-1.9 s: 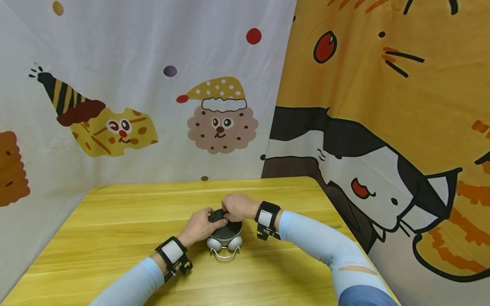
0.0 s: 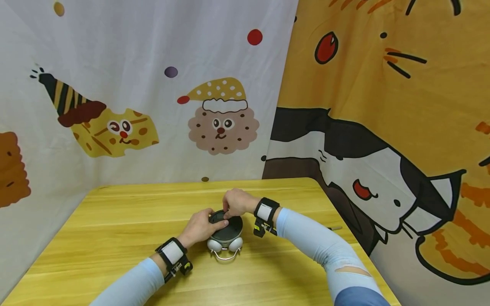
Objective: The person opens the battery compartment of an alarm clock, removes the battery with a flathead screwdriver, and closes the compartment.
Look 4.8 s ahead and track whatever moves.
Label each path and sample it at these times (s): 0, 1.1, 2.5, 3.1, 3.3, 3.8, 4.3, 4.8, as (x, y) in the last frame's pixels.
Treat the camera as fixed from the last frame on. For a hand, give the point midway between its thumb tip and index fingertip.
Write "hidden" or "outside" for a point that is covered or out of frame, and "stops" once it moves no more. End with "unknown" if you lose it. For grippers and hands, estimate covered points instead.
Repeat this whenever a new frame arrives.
small black battery cover: (224, 216) (223, 216) (224, 216) (227, 214) (227, 213) (237, 207) (249, 207) (254, 207)
right hand: (227, 217) (225, 217) (227, 216) (231, 215) (232, 214) (239, 208) (251, 208) (257, 208)

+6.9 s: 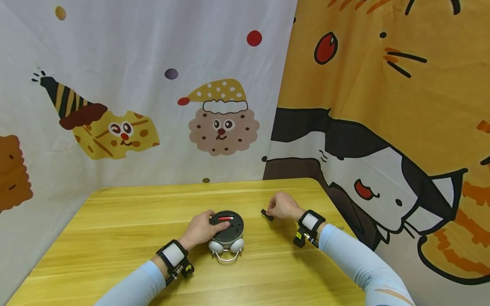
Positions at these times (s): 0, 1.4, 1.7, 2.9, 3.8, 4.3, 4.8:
right hand: (271, 215) (276, 219) (277, 218) (295, 219) (308, 234) stops

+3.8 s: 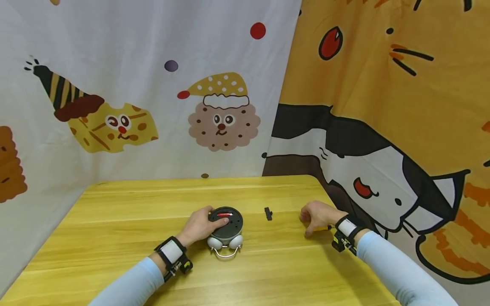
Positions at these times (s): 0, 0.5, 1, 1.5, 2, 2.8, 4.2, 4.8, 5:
yellow flathead screwdriver: (318, 228) (316, 228) (316, 227) (315, 226) (316, 224) (310, 211) (288, 190) stops
right hand: (308, 232) (313, 233) (311, 233) (312, 231) (313, 229) (305, 211) (281, 188) stops

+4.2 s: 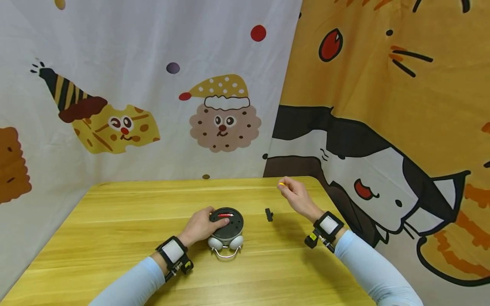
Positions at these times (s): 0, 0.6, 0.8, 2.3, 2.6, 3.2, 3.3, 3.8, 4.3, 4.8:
yellow flathead screwdriver: (289, 190) (289, 190) (290, 189) (274, 194) (269, 195) (258, 196) (257, 197) (252, 199) (249, 200) (244, 201)
right hand: (281, 189) (282, 189) (284, 187) (276, 179) (274, 179) (259, 177) (257, 178) (254, 184) (250, 187) (246, 190)

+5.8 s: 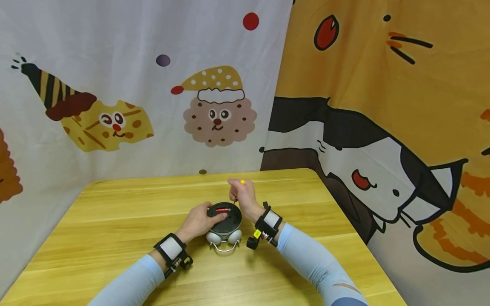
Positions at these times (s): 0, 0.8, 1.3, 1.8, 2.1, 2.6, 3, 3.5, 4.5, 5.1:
yellow flathead screwdriver: (237, 196) (243, 198) (239, 198) (246, 200) (246, 200) (245, 199) (245, 198) (245, 198) (244, 196) (254, 193)
right hand: (234, 187) (250, 183) (238, 188) (256, 186) (257, 186) (256, 185) (256, 183) (256, 183) (253, 182) (264, 178)

